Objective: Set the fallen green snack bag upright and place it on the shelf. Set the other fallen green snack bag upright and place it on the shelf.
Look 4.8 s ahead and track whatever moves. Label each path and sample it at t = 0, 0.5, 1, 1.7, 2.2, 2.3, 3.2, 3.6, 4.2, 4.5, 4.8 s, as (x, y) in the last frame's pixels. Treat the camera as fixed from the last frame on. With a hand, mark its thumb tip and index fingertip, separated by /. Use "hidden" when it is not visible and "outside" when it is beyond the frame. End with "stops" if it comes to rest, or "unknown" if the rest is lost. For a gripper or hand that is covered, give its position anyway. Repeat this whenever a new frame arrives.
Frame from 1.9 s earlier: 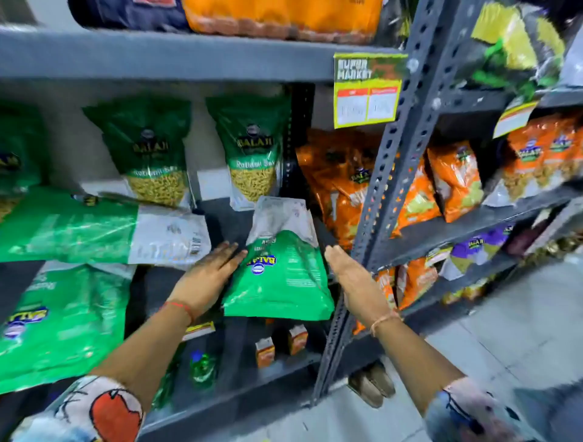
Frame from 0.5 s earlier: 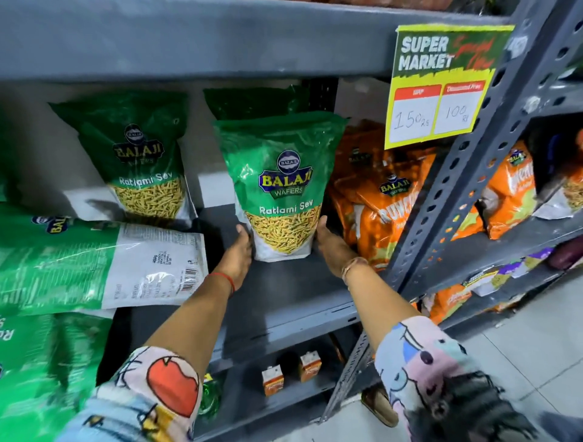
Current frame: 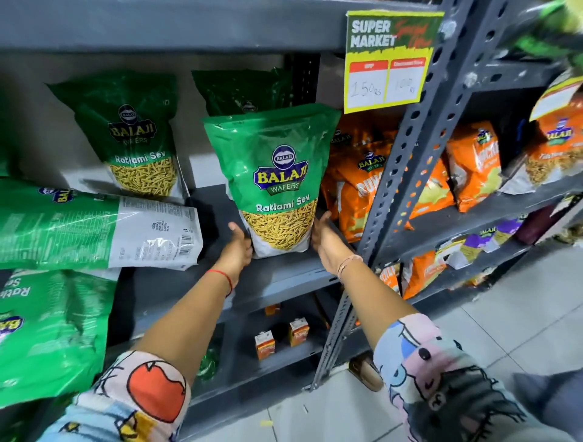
green Balaji Ratlami Sev bag: (275, 174) (286, 190) (291, 196) stops
green Balaji Ratlami Sev bag: (88, 228) (88, 228) (88, 228) (95, 230) (140, 181) (146, 184) (164, 189) (165, 195) (165, 215) (163, 215) (157, 220)

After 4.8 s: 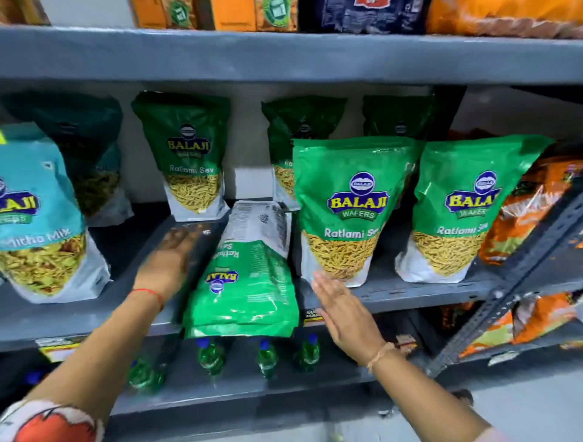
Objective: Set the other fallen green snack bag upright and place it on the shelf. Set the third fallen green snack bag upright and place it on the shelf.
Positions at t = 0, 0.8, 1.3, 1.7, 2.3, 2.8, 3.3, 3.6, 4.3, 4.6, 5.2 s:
green Balaji Ratlami Sev bag: (246, 275) (218, 230) (232, 208) (236, 204) (236, 224) (234, 224) (175, 224) (169, 226) (171, 225) (174, 223) (156, 230)
left hand: (189, 262)/(193, 229) (182, 232)/(193, 225) (198, 227)/(216, 228) (199, 230)/(212, 243) (198, 253)/(209, 266) (222, 294)/(215, 268) (162, 293)/(160, 271) (143, 274)/(144, 254) (120, 246)/(133, 238) (155, 283)/(151, 265) (216, 302)/(202, 311)
right hand: (318, 309)/(310, 277) (248, 230)/(253, 217) (247, 254)/(256, 240) (252, 252)/(256, 242) (256, 273)/(260, 265) (254, 286)/(257, 263) (200, 286)/(204, 268) (203, 259)/(209, 236) (219, 240)/(216, 237) (205, 284)/(204, 269) (287, 316)/(281, 314)

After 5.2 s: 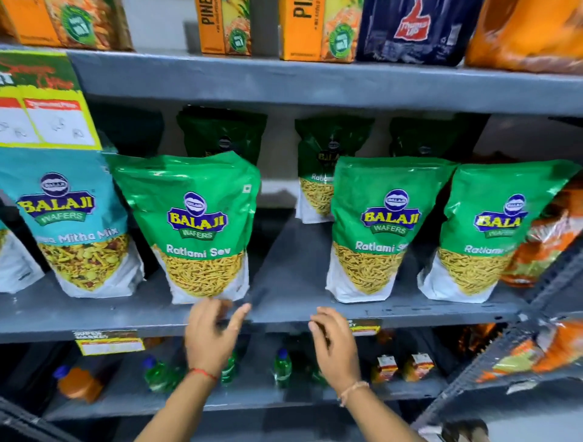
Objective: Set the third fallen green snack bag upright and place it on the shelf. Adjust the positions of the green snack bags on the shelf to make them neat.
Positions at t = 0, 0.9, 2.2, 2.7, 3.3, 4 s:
green Balaji Ratlami Sev bag: (487, 231) (487, 231) (487, 231) (477, 233) (448, 231) (461, 228)
green Balaji Ratlami Sev bag: (382, 227) (338, 227) (334, 226) stops
left hand: (247, 305)/(233, 314) (317, 291)/(306, 260) (323, 292)/(323, 310) (460, 289)/(419, 252) (424, 283)/(406, 263) (409, 207)/(405, 204)
right hand: (312, 325)/(307, 322) (344, 286)/(353, 261) (388, 309)/(386, 304) (478, 290)/(505, 263) (453, 283)/(452, 262) (514, 191)/(514, 189)

